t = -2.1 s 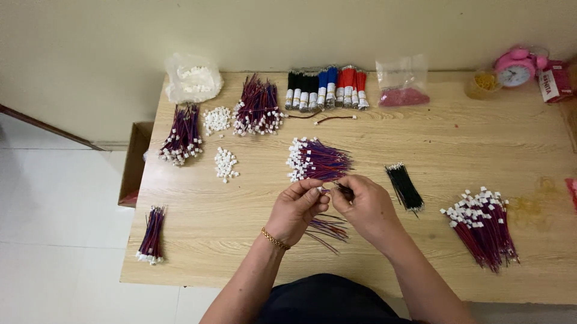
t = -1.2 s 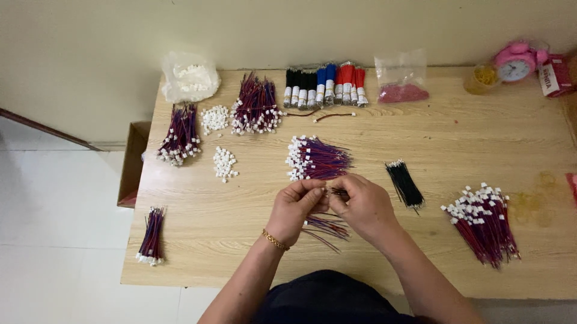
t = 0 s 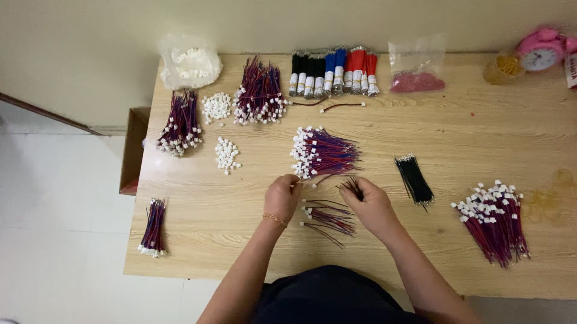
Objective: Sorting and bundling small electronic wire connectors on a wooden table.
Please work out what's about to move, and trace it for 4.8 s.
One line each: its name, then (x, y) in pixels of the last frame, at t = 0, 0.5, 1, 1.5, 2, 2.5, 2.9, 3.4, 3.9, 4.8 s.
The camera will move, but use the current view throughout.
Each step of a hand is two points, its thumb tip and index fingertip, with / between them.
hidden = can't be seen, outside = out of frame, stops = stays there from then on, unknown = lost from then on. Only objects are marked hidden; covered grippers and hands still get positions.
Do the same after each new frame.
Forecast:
small bunch of black wires: (354, 189) (355, 190) (348, 193) (347, 192) (349, 191) (351, 191) (350, 190) (346, 198) (362, 213) (365, 188)
red and blue wire with white connector: (302, 184) (317, 182) (324, 184) (323, 187) (326, 189) (328, 190) (329, 190) (329, 193) (311, 209) hidden
left hand: (300, 186)/(298, 181) (317, 185)/(316, 175) (316, 187)/(320, 179) (320, 190)/(322, 179) (321, 191)/(325, 183) (322, 191)/(325, 183) (322, 193)/(325, 184) (325, 193)/(327, 186) (311, 213)/(313, 208) (350, 211)/(343, 199)
right hand: (346, 192)/(345, 189) (339, 189)/(338, 186) (338, 193)/(338, 187) (338, 197)/(341, 188) (340, 194)/(341, 191) (340, 195)/(343, 191) (338, 194)/(342, 189) (328, 198)/(330, 193) (356, 219)/(365, 221) (349, 187)/(350, 193)

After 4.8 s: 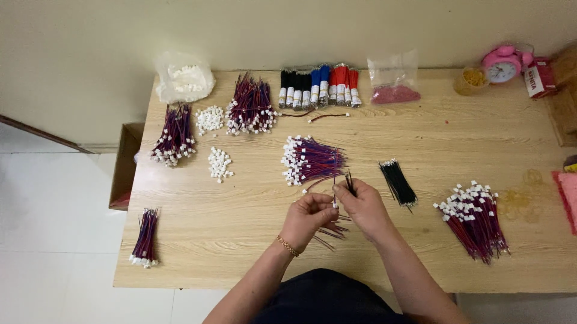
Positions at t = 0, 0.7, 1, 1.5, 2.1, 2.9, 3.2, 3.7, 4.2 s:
small bunch of black wires: (351, 186) (340, 181) (335, 189) (340, 190) (338, 190) (332, 193) (329, 194) stops
red and blue wire with white connector: (334, 202) (321, 187) (319, 183) (319, 186) (316, 189) (316, 189) (313, 192) (313, 194) (312, 198)
left hand: (338, 211)/(332, 200) (316, 194)/(317, 189) (314, 186)/(315, 180) (316, 188)/(318, 186) (310, 183)/(318, 182) (311, 187)/(317, 186) (309, 191)/(315, 190) (308, 193)/(314, 192) (309, 196)/(311, 199)
right hand: (336, 186)/(337, 192) (340, 180)/(338, 187) (331, 189)/(330, 192) (326, 190)/(325, 191) (324, 192)/(328, 188) (316, 195)/(321, 192) (317, 199)/(319, 198) stops

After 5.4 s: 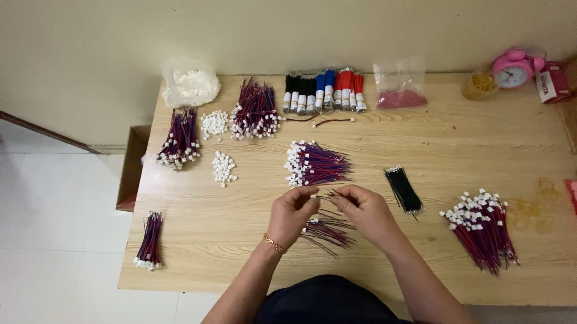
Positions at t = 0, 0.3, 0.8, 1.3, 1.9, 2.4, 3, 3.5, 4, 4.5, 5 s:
small bunch of black wires: (343, 197) (344, 202) (342, 200) (345, 193) (342, 199) (338, 201) (358, 183) (359, 187) (360, 188) (350, 182) (347, 191)
red and blue wire with white connector: (315, 195) (325, 197) (324, 200) (323, 197) (321, 196) (322, 198) (313, 222) hidden hidden hidden hidden
red and blue wire with white connector: hidden hidden hidden hidden hidden hidden hidden hidden hidden (310, 175) (318, 187)
left hand: (319, 202)/(318, 191) (326, 200)/(326, 195) (322, 199)/(323, 198) (320, 197)/(322, 195) (315, 196)/(321, 191) (318, 199)/(323, 194) (308, 219)/(309, 217) (309, 168)/(306, 160) (307, 169)/(306, 164) (317, 183)/(314, 171) (315, 189)/(318, 181)
right hand: (334, 199)/(333, 198) (333, 201)/(330, 199) (326, 206)/(325, 200) (331, 198)/(332, 196) (328, 201)/(332, 200) (325, 203)/(331, 204) (355, 184)/(356, 183) (349, 188)/(348, 189) (348, 187)/(347, 186) (337, 182)/(338, 181) (331, 191)/(334, 189)

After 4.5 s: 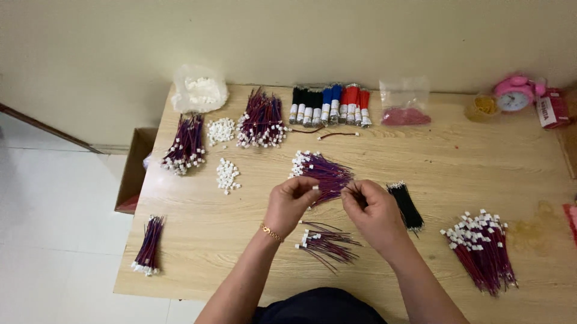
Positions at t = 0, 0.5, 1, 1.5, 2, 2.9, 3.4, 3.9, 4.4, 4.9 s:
small bunch of black wires: (357, 196) (354, 206) (355, 208) (348, 209) (334, 211) (341, 190) (338, 204) (348, 207) (348, 206) (335, 205)
red and blue wire with white connector: (316, 187) (323, 199) (325, 204) (328, 206) (305, 229) hidden hidden hidden hidden hidden
red and blue wire with white connector: hidden hidden hidden hidden hidden (315, 191) (325, 199) (324, 202) (328, 203) (323, 210)
left hand: (323, 195)/(320, 184) (321, 202)/(324, 194) (321, 204)/(325, 197) (323, 206)/(326, 199) (305, 232)/(306, 228) (312, 191)/(313, 187) (324, 199)/(325, 194) (320, 204)/(324, 194) (323, 205)/(324, 193) (320, 213)/(321, 203)
right hand: (344, 196)/(345, 194) (338, 204)/(341, 203) (338, 208)/(342, 206) (336, 209)/(340, 209) (329, 213)/(330, 213) (338, 191)/(337, 191) (332, 204)/(331, 200) (335, 206)/(338, 203) (336, 206)/(340, 206) (330, 208)/(331, 208)

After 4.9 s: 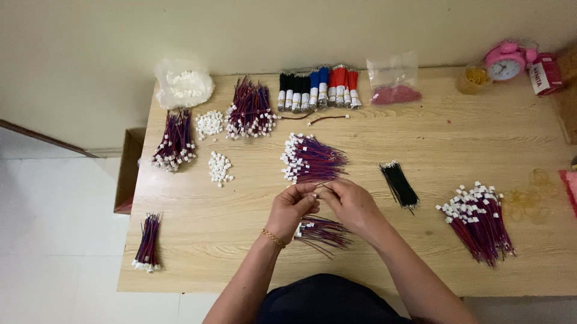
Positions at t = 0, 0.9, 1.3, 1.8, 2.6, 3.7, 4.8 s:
small bunch of black wires: hidden hidden hidden hidden (391, 171) (433, 149) (343, 180)
red and blue wire with white connector: hidden (301, 186) (312, 191) (318, 194) (300, 215) hidden hidden
red and blue wire with white connector: hidden hidden hidden hidden hidden (284, 188) (298, 175)
left hand: (313, 198)/(314, 188) (301, 192)/(301, 183) (310, 195)/(310, 186) (313, 197)/(315, 190) (301, 217)/(302, 210) (284, 194)/(285, 187) (293, 177)/(294, 172)
right hand: (322, 192)/(323, 192) (328, 184)/(326, 179) (324, 191)/(324, 190) (329, 197)/(330, 198) (386, 179)/(398, 174) (434, 155)/(430, 157) (344, 184)/(340, 183)

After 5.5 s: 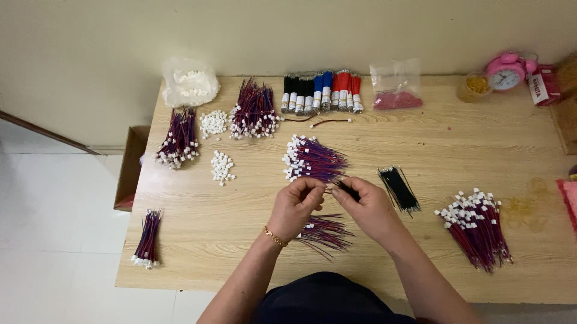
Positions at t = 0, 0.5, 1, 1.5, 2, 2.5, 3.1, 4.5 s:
small bunch of black wires: (347, 190) (350, 193) (346, 191) (337, 194) (374, 176) (350, 186) (343, 187) (340, 195)
red and blue wire with white connector: (326, 187) (322, 190) (322, 192) (323, 195) (302, 217) hidden hidden hidden
red and blue wire with white connector: hidden hidden hidden hidden hidden (292, 182) (299, 179) (320, 194)
left hand: (323, 189)/(324, 186) (323, 195)/(322, 184) (321, 196)/(322, 186) (321, 199)/(321, 192) (299, 212)/(301, 207) (294, 186)/(291, 183) (296, 185)/(297, 178) (316, 197)/(318, 188)
right hand: (334, 190)/(333, 189) (339, 193)/(344, 190) (334, 194)/(338, 189) (322, 195)/(329, 190) (365, 177)/(360, 182) (343, 185)/(343, 190) (331, 189)/(330, 184) (328, 197)/(332, 195)

